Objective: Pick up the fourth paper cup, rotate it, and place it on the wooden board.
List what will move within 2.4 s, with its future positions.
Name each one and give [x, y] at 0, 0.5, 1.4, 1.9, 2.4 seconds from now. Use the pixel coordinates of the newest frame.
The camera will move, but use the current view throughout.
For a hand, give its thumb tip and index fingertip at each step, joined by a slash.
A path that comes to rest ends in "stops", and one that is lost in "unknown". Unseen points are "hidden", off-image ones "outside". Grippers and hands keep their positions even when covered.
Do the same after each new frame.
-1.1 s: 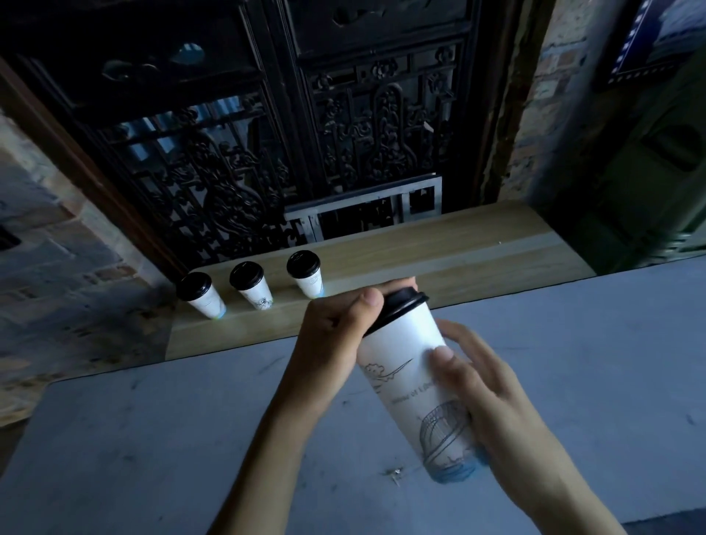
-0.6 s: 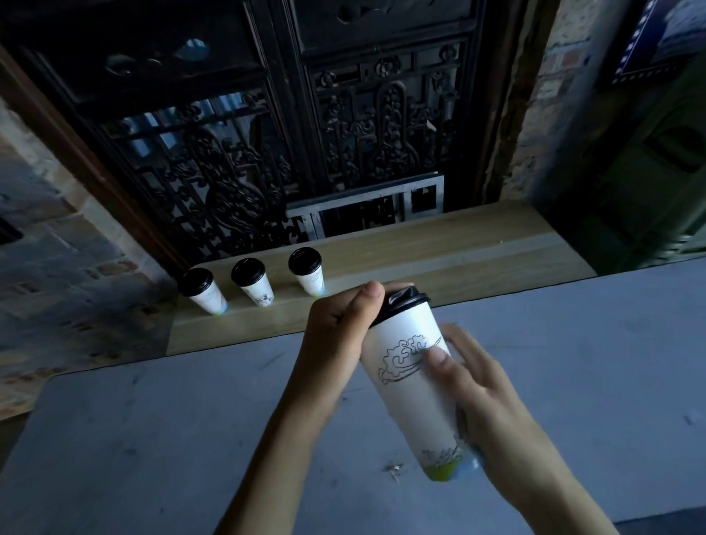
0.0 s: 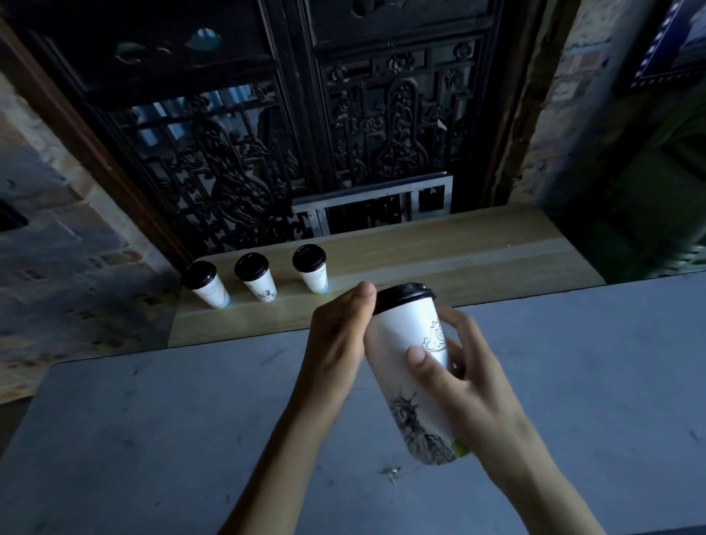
white paper cup with black lid: [417, 372] [419, 355] [395, 320] [381, 273] [373, 255]
left hand: [365, 282]/[390, 307] [379, 280]/[383, 300] [385, 301]/[375, 285] [376, 281]/[368, 263] [369, 267]/[360, 258]
right hand: [413, 354]/[416, 308] [420, 326]/[406, 312] [417, 292]/[388, 284] [393, 259]/[389, 252] [379, 246]/[384, 244]

